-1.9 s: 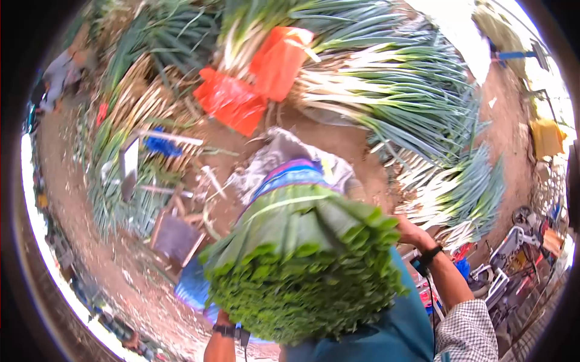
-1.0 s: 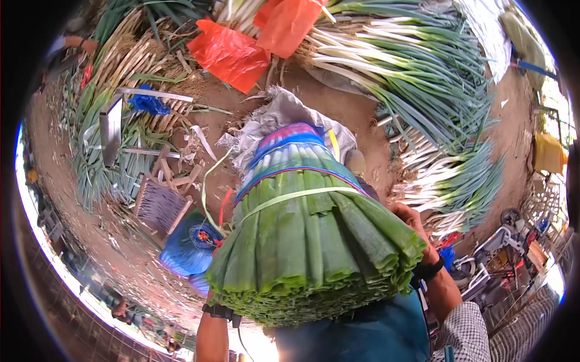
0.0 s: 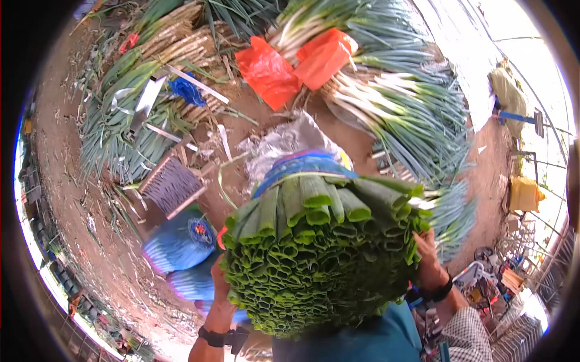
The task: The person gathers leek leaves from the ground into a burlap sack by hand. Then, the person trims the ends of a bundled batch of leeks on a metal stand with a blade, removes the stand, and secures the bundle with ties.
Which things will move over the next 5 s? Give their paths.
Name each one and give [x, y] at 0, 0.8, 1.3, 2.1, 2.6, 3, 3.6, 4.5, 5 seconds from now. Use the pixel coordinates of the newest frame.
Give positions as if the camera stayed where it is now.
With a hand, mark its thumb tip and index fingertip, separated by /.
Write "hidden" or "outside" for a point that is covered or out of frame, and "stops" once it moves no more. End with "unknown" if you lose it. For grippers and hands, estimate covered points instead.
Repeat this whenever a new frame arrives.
tied bundle of trimmed leeks: [319, 244] [326, 243] [325, 233] [324, 232] [318, 230] [320, 224] [323, 221] [323, 223] [314, 222]
blue mesh bag with pink trim: [304, 167] [324, 175] hidden hidden [265, 232] [270, 225] [268, 226] [264, 228] hidden
left hand: [239, 255]/[248, 248] [244, 245]/[245, 240] [288, 300]/[290, 292] [322, 290]/[322, 278] [312, 283]/[312, 270] [319, 270]/[316, 265] [318, 273]/[316, 266] [331, 269]/[331, 264] [328, 264]/[327, 260]
right hand: [404, 229]/[397, 220] [374, 204]/[370, 200] [385, 189]/[374, 195] [381, 179]/[373, 181] [381, 199]/[375, 198] [387, 199]/[383, 196] [382, 198]/[377, 193] [384, 205]/[377, 196] [387, 209]/[381, 201]

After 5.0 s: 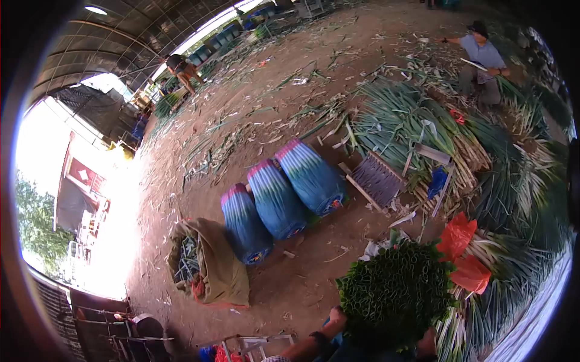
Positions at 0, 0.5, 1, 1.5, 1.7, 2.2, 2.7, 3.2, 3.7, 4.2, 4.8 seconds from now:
tied bundle of trimmed leeks: [395, 291] [402, 293] [399, 298] [402, 301] [400, 300] [408, 294] [428, 286] [434, 285] [439, 282] [432, 282] [421, 286]
blue mesh bag with pink trim: hidden hidden hidden hidden hidden hidden [443, 271] [445, 275] [447, 273] [436, 274] [423, 278]
left hand: [349, 312]/[349, 311] [336, 302]/[340, 299] [347, 280]/[350, 279] [347, 276]/[353, 278] [347, 275]/[355, 277] [358, 273]/[359, 270] [415, 242]/[411, 244] [425, 254]/[424, 255] [426, 254]/[424, 255] [426, 263]/[427, 260] [425, 265]/[426, 262]
right hand: [417, 333]/[424, 326] [421, 338]/[426, 335] [424, 340]/[428, 340] [439, 327]/[436, 332] [440, 323]/[437, 322] [438, 325]/[435, 323] [442, 329]/[437, 330] [458, 306]/[454, 307] [456, 286]/[452, 287] [455, 270]/[451, 270] [418, 272]/[412, 274]

